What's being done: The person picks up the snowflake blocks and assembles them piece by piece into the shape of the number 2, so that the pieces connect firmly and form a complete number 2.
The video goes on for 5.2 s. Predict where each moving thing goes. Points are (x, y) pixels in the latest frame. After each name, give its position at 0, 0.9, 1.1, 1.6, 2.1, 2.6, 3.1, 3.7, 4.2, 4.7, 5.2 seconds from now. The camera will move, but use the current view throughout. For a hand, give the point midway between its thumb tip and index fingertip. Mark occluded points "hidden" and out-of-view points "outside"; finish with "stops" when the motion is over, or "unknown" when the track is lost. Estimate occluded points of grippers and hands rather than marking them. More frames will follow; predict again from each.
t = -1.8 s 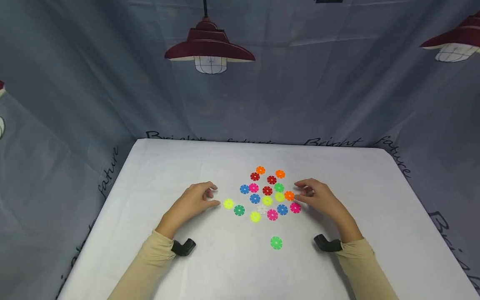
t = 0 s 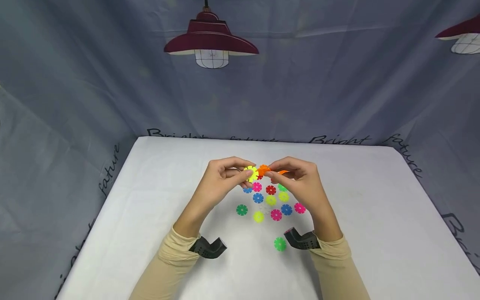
yellow snowflake block: (251, 173) (250, 179) (251, 179) (249, 180) (244, 168) stops
orange snowflake block: (264, 170) (263, 175) (263, 176) (258, 177) (253, 163) (252, 162) (251, 161) (255, 167) stops
blue snowflake block: (258, 197) (258, 197) (258, 197) (258, 197) (258, 197) (255, 198) (255, 190) (266, 162) (263, 163) stops
left hand: (258, 171) (259, 174) (260, 175) (258, 175) (251, 165) stops
right hand: (273, 173) (272, 178) (272, 179) (268, 181) (265, 192) (264, 200) (262, 190) (274, 160) (270, 160) (271, 160) (269, 164)

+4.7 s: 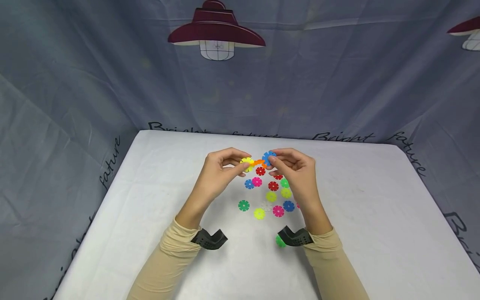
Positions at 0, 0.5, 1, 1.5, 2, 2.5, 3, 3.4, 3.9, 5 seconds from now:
yellow snowflake block: (247, 164) (246, 163) (248, 168) (242, 188) (236, 184) (234, 183) (235, 182) (235, 182) stops
orange snowflake block: (258, 163) (257, 163) (259, 165) (248, 181) (243, 175) (241, 174) (242, 174) (241, 173) (242, 172) (239, 176)
blue snowflake block: (269, 158) (269, 160) (269, 161) (256, 172) (250, 167) stops
pink snowflake block: (278, 211) (278, 211) (278, 211) (278, 211) (278, 211) (281, 213) (281, 211) (262, 167) (262, 166) (258, 168)
left hand: (255, 161) (255, 162) (257, 166) (259, 173) (253, 167) stops
right hand: (276, 156) (273, 160) (272, 161) (262, 168) (274, 207) (283, 212) (284, 213) (271, 169) (269, 170) (264, 174)

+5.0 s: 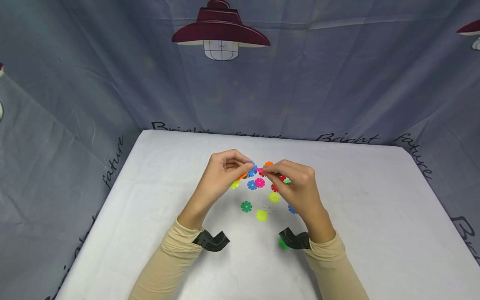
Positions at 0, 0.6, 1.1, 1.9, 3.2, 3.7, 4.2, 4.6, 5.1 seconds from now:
yellow snowflake block: (275, 197) (275, 197) (273, 197) (270, 171) (273, 166) (275, 166) (273, 165) (272, 166) (268, 168)
right hand: (268, 175) (269, 177) (277, 198) (276, 171) (278, 162) (278, 166) (276, 167) (274, 169) (272, 169)

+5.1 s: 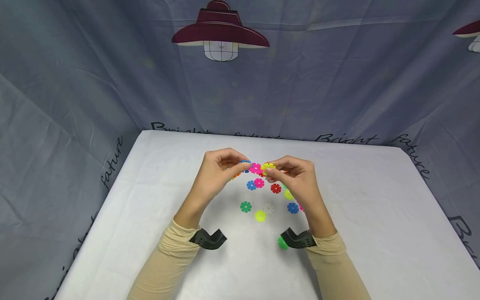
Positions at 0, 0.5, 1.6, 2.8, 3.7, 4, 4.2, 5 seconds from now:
yellow snowflake block: (232, 178) hidden (246, 211) (246, 212) (240, 213) (239, 213) (236, 212) (237, 209)
orange snowflake block: (237, 175) (240, 175) (244, 202) (244, 202) (238, 203) stops
blue snowflake block: (245, 165) (248, 163) (240, 191) (240, 191) (236, 191) stops
pink snowflake block: (256, 168) (259, 166) (246, 183) (246, 183) (243, 184) stops
yellow snowflake block: (268, 168) (270, 165) (252, 174) (252, 173) (252, 176) stops
red snowflake block: (275, 188) (275, 188) (275, 188) (265, 183) (264, 174) stops
left hand: (254, 165) (257, 165) (257, 172) (256, 172) (257, 174) stops
right hand: (272, 170) (274, 167) (274, 178) (272, 184) (268, 178) (268, 180) (267, 180) (277, 173)

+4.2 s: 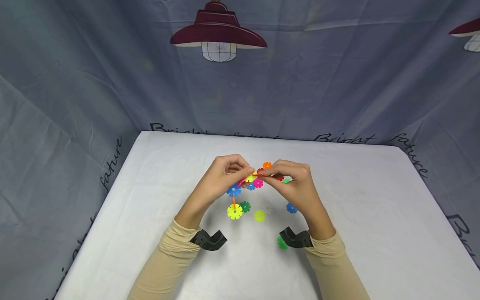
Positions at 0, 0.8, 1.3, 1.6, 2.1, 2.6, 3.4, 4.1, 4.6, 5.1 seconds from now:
light green snowflake block: (287, 181) (287, 181) (287, 181) (285, 185) (269, 187) (273, 193) (275, 174) (276, 175) (272, 176) (272, 172)
right hand: (265, 179) (276, 173) (299, 194) (294, 189) (282, 188) (276, 195) (280, 173) stops

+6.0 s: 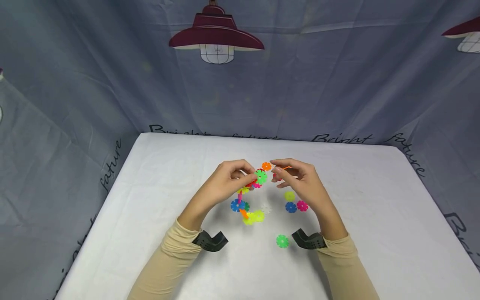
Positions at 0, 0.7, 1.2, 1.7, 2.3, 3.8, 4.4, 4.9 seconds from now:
yellow snowflake block: (249, 218) (253, 217) (255, 219) (255, 221) (252, 222) (245, 223) (244, 228) (258, 222)
orange snowflake block: (244, 213) (247, 214) (248, 215) (248, 217) (246, 218) (240, 218) (239, 221) (252, 218)
pink snowflake block: (302, 205) (301, 205) (295, 194) (272, 180) (271, 179) (269, 182) (269, 181) (268, 177)
right hand: (277, 170) (305, 206) (301, 197) (278, 185) (276, 186) (274, 187) (273, 187) (293, 204)

